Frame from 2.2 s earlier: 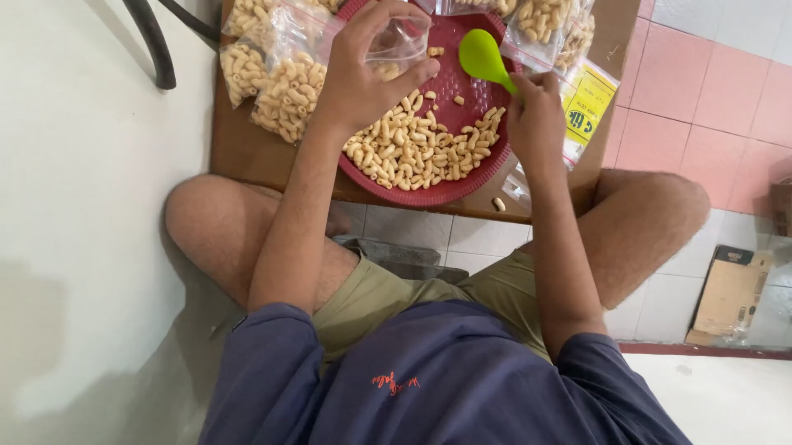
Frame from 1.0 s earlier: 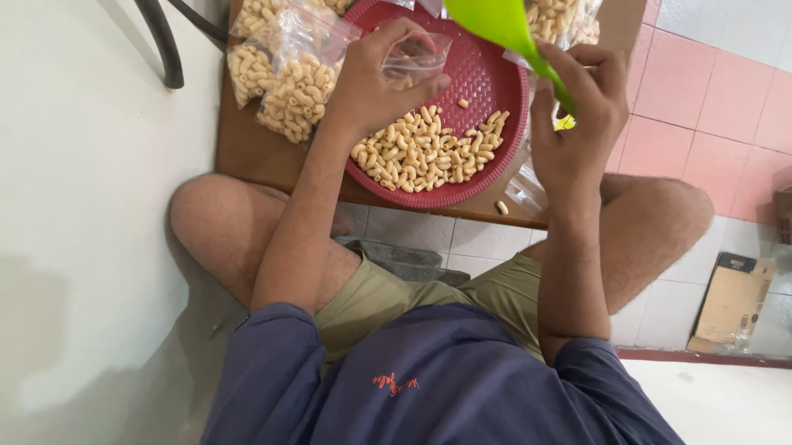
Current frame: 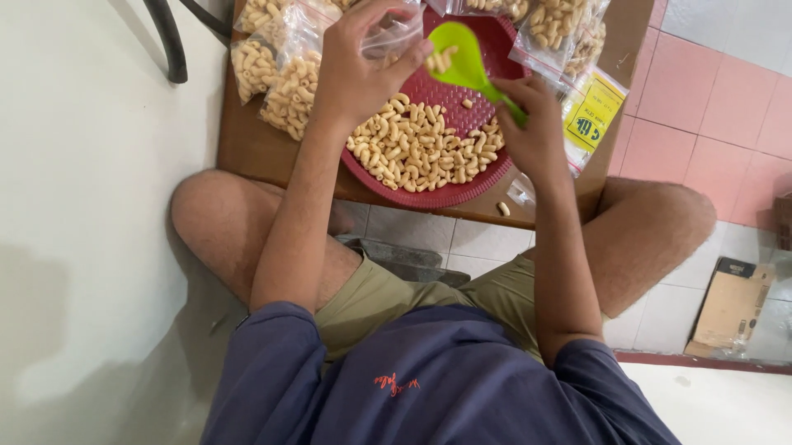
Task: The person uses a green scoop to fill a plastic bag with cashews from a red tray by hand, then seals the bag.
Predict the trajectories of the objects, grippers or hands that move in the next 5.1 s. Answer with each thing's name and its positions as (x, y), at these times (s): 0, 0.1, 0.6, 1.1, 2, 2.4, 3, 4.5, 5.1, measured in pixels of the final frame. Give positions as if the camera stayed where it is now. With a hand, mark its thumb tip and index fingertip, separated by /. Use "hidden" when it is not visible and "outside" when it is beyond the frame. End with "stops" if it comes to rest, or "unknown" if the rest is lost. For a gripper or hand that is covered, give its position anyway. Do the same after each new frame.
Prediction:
green plastic scoop: (469, 68) (492, 45) (493, 24) (467, 46) (501, 24) (501, 25) (413, 87) (529, 65) (471, 107)
clear zip bag of cashews: (391, 37) (399, 39) (410, 53) (377, 29) (411, 57) (409, 56) (353, 34) (408, 54) (400, 60)
left hand: (432, 45)/(418, 13) (436, 52)/(426, 28) (447, 71)/(438, 47) (420, 29)/outside (447, 79)/(433, 49) (447, 76)/(435, 44) (402, 16)/outside (443, 50)/(448, 33) (449, 61)/(438, 45)
right hand: (500, 106)/(490, 81) (524, 92)/(520, 63) (535, 68)/(529, 36) (496, 81)/(488, 58) (550, 76)/(535, 37) (545, 72)/(534, 33) (452, 103)/(434, 87) (568, 100)/(558, 69) (507, 135)/(492, 115)

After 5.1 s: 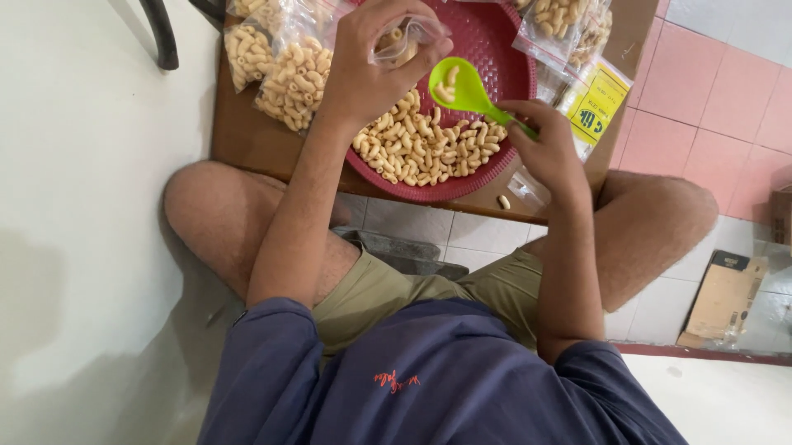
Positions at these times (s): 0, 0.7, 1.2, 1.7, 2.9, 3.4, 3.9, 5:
green plastic scoop: (473, 95) (490, 23) (510, 15) (418, 82) (445, 40) (428, 86) (466, 112) (475, 92)
clear zip bag of cashews: (402, 44) (422, 51) (397, 22) (359, 14) hidden hidden (366, 11) (410, 44)
left hand: (453, 46)/(442, 29) (462, 81)/(452, 44) (435, 28)/(422, 5) (411, 3)/outside unknown
right hand: (509, 125)/(495, 104) (556, 63)/(532, 25) (552, 62)/(540, 25) (456, 95)/(438, 76) (513, 88)/(485, 100) (464, 112)/(452, 94) (490, 139)/(483, 127) (506, 116)/(488, 127)

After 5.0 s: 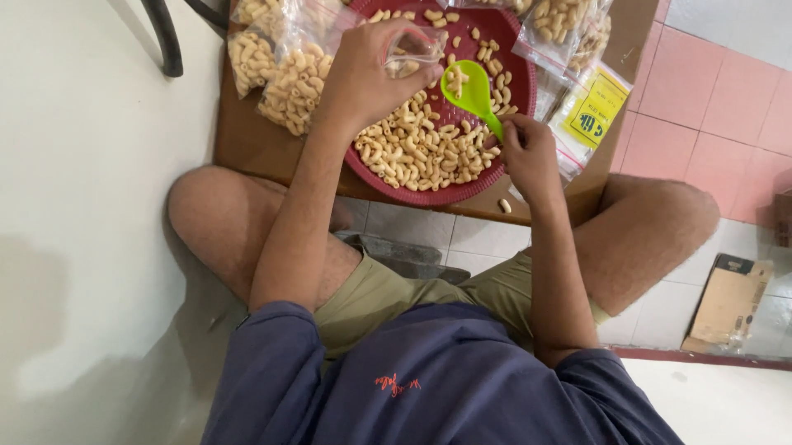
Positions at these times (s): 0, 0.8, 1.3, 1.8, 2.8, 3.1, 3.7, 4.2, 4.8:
green plastic scoop: (475, 99) (498, 47) (514, 38) (462, 76) (484, 31) (495, 25) (490, 97) stops
clear zip bag of cashews: (411, 53) (426, 75) (427, 71) (396, 39) (419, 56) (417, 54) (413, 41) (412, 45) (413, 48)
left hand: (442, 70)/(433, 56) (461, 96)/(449, 77) (458, 90)/(452, 63) (431, 42)/(420, 20) (452, 72)/(439, 41) (451, 66)/(445, 44) (446, 59)/(442, 33) stops
right hand: (506, 122)/(488, 133) (543, 98)/(534, 78) (551, 89)/(545, 62) (493, 105)/(486, 89) (538, 75)/(525, 50) (545, 74)/(534, 46) (525, 150)/(528, 121) (648, 212)/(659, 238) (646, 212)/(670, 202)

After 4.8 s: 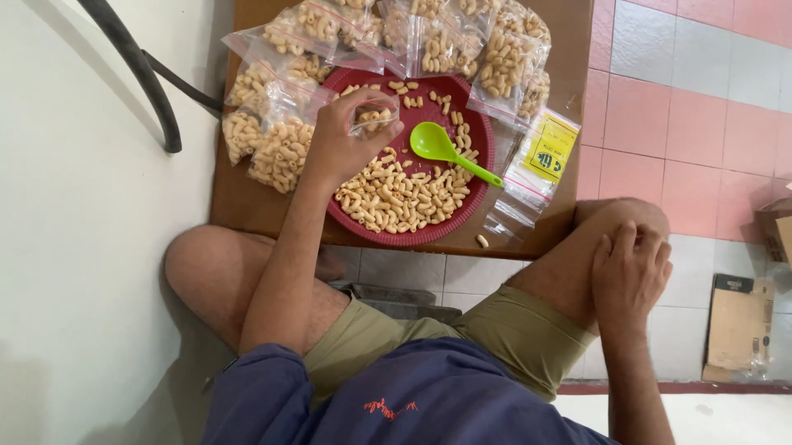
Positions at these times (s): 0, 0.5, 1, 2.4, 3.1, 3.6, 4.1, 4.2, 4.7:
green plastic scoop: (447, 150) (447, 150) (447, 150) (443, 150) (401, 145) (420, 142) (438, 122) stops
clear zip bag of cashews: (372, 119) (372, 116) (371, 116) (371, 119) (357, 109) (361, 115) stops
left hand: (401, 128)/(396, 108) (401, 127)/(395, 104) (399, 126)/(395, 105) (399, 133)/(395, 107) (388, 117)/(378, 91) (390, 121)/(381, 102) (394, 121)/(384, 101) stops
right hand: (608, 239)/(627, 228) (607, 243)/(621, 260) (610, 247)/(617, 272) (463, 179)/(463, 154) (422, 165)/(415, 144) (442, 164)/(437, 149) (469, 147)/(462, 130) (467, 148)/(460, 131) (471, 145)/(465, 125)

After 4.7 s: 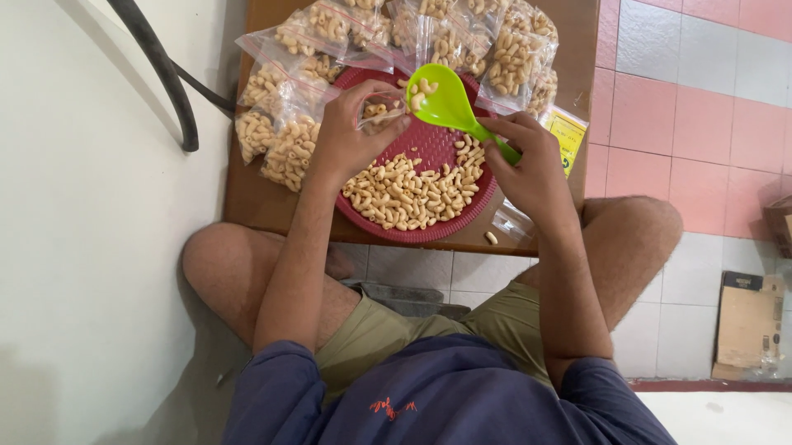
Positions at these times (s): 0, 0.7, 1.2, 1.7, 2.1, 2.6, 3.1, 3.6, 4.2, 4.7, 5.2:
green plastic scoop: (455, 109) (449, 103) (430, 97) (424, 89) (449, 81) (451, 102) (405, 135) (463, 88) (468, 92) (447, 110) (401, 149)
clear zip bag of cashews: (381, 111) (384, 116) (385, 120) (388, 116) (381, 111) (359, 102) (357, 103) (381, 114) (378, 111) (354, 102) (357, 100)
left hand: (410, 120)/(403, 98) (417, 126)/(406, 99) (416, 124)/(402, 96) (418, 129)/(409, 106) (408, 115)/(411, 100) (392, 105)/(379, 68) (384, 96)/(377, 75) (409, 118)/(402, 98) (406, 107)/(407, 89) (393, 99)/(370, 94) (386, 95)/(373, 71)
right hand: (484, 139)/(478, 120) (482, 136)/(473, 109) (472, 132)/(461, 100) (471, 126)/(462, 94) (489, 120)/(482, 91) (480, 127)/(474, 120) (426, 149)/(415, 140) (498, 122)/(492, 100) (506, 128)/(497, 103) (475, 140)/(466, 124) (428, 167)/(419, 153)

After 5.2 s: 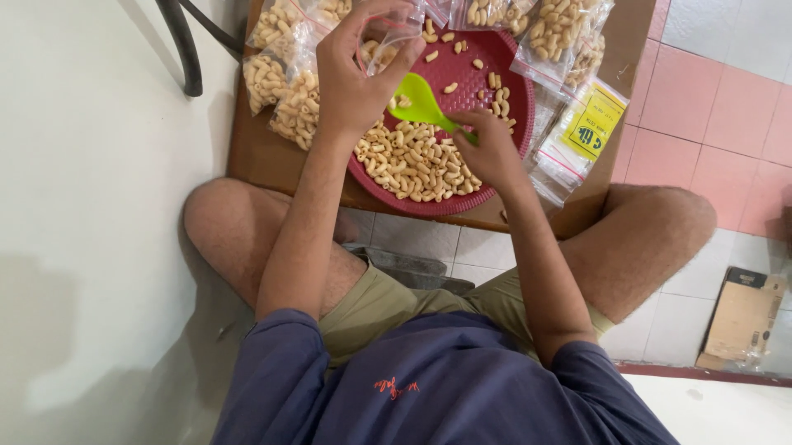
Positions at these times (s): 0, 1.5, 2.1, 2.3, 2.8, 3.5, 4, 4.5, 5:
green plastic scoop: (426, 108) (496, 84) (508, 90) stops
clear zip bag of cashews: (386, 44) (457, 92) (484, 109) (480, 104) (481, 93) stops
left hand: (420, 41)/(408, 10) (467, 79)/(479, 81) (489, 144)/(485, 87) (486, 133)/(476, 87) (483, 121)/(474, 81) (483, 116)/(473, 80) (483, 117)/(471, 78) (479, 118)/(471, 77) (477, 120)/(470, 83)
right hand: (451, 131)/(443, 114) (490, 135)/(496, 98) (468, 148)/(470, 143) (462, 147)/(467, 130) (476, 119)/(466, 127) (491, 110)/(471, 133) (490, 111)/(478, 123) (486, 114)/(473, 117) (490, 110)/(478, 113)

